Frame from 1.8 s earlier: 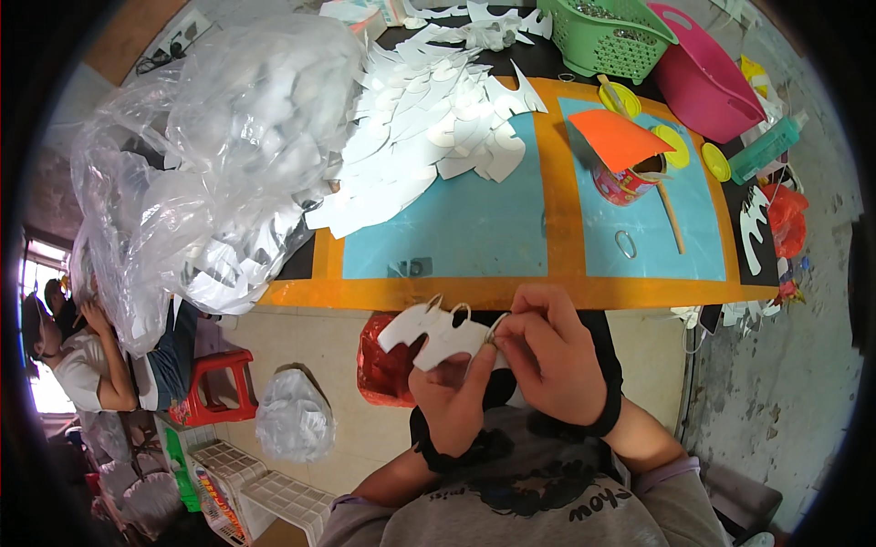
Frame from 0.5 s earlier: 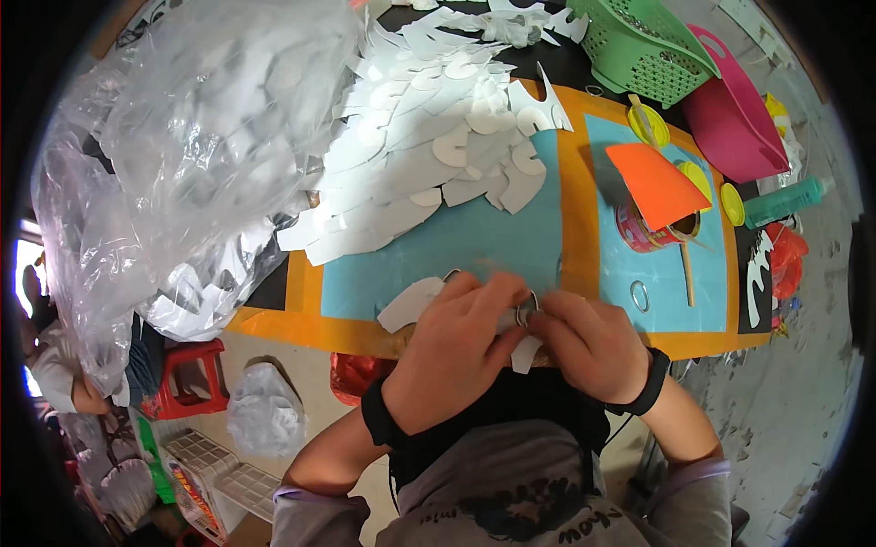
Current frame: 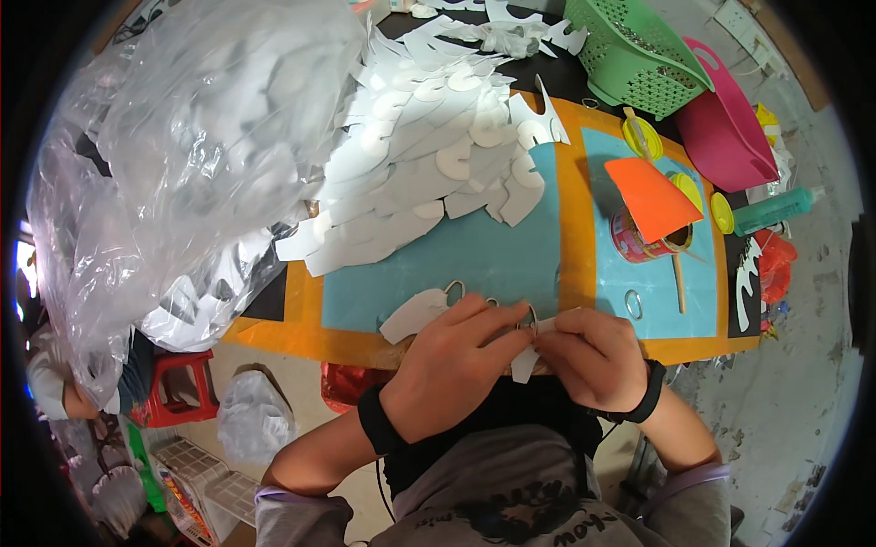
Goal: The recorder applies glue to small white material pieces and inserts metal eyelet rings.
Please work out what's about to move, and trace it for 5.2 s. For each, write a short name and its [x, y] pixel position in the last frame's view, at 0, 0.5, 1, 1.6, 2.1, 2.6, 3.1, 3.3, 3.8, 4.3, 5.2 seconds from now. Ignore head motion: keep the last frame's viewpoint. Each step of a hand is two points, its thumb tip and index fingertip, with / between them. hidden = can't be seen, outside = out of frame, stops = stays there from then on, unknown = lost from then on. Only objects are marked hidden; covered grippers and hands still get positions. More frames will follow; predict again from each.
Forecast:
left hand: [502, 353]/[524, 334] [493, 359]/[516, 340] [496, 366]/[511, 351] [501, 352]/[515, 337] [483, 345]/[489, 337] [484, 337]/[495, 330] [480, 344]/[488, 337] [469, 347]/[480, 338] [462, 344]/[480, 335] [463, 349]/[481, 336] [477, 357]/[495, 343]
right hand: [549, 359]/[542, 339] [552, 360]/[539, 334] [552, 369]/[536, 350] [545, 364]/[540, 340] [526, 354]/[526, 338] [525, 357]/[524, 341] [521, 357]/[515, 335] [530, 356]/[520, 338] [520, 351]/[511, 329] [514, 353]/[506, 339] [542, 360]/[534, 342]

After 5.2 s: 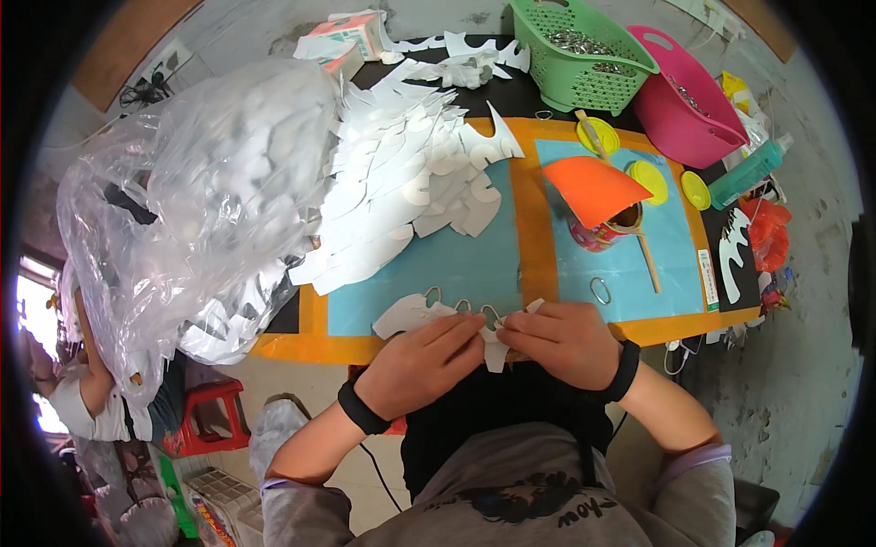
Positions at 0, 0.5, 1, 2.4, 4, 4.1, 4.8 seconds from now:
left hand: [462, 354]/[475, 339] [450, 357]/[462, 331] [478, 368]/[495, 337] [475, 370]/[477, 335] [486, 382]/[495, 343] [487, 383]/[495, 343] [493, 386]/[498, 347]
right hand: [522, 352]/[509, 335] [531, 363]/[510, 345] [539, 350]/[506, 338] [657, 312]/[664, 318] [507, 326]/[504, 305] [506, 320]/[502, 300] [520, 327]/[510, 316]

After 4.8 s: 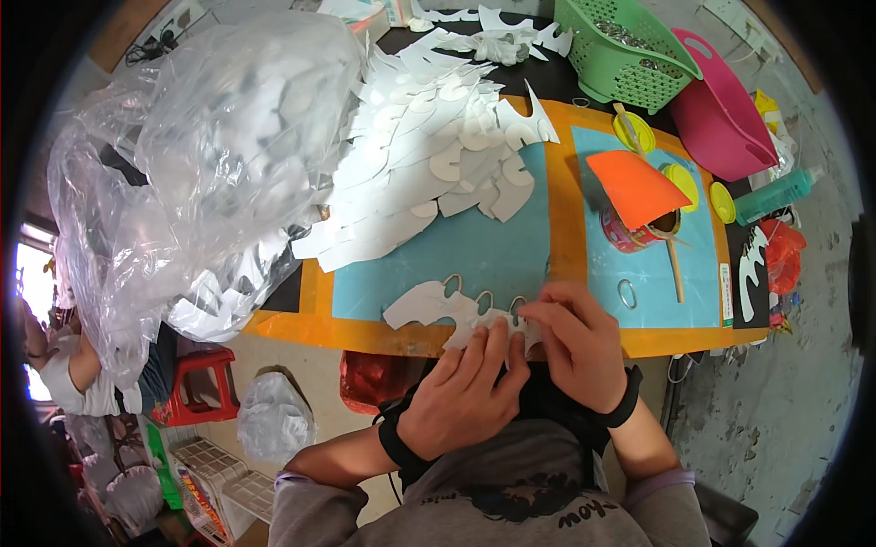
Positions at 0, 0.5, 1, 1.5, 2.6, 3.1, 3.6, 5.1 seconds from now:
left hand: [504, 382]/[514, 341] [504, 383]/[511, 341] [503, 386]/[517, 338] [504, 386]/[509, 336] [502, 385]/[505, 338] [501, 383]/[509, 333] [501, 381]/[507, 337] [515, 377]/[522, 325]
right hand: [541, 323]/[533, 311] [532, 329]/[538, 318] [541, 339]/[552, 325] [536, 332]/[544, 321] [530, 342]/[534, 335] [561, 335]/[564, 304] [526, 332]/[531, 321] [549, 326]/[545, 310]

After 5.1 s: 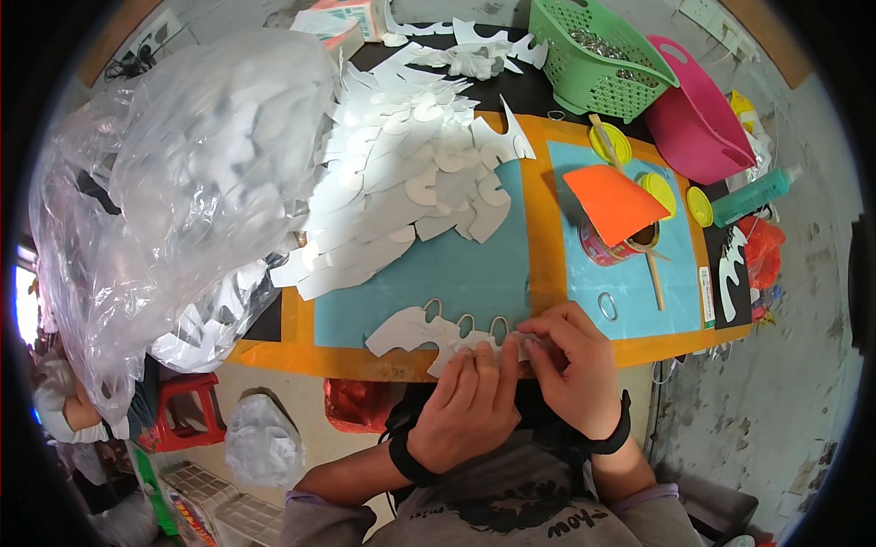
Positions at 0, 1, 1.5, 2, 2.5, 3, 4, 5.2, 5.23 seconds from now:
left hand: [501, 394]/[506, 344] [497, 401]/[489, 358] [494, 406]/[501, 355] [490, 408]/[506, 357] [494, 408]/[510, 358] [487, 407]/[491, 356] [497, 398]/[512, 350] [477, 350]/[481, 336] [478, 348]/[480, 337]
right hand: [532, 344]/[527, 328] [512, 348]/[517, 344] [521, 335]/[532, 321] [528, 340]/[523, 324] [546, 350]/[530, 327] [513, 345]/[522, 338] [545, 348]/[543, 319] [502, 395]/[508, 359] [501, 396]/[506, 359]

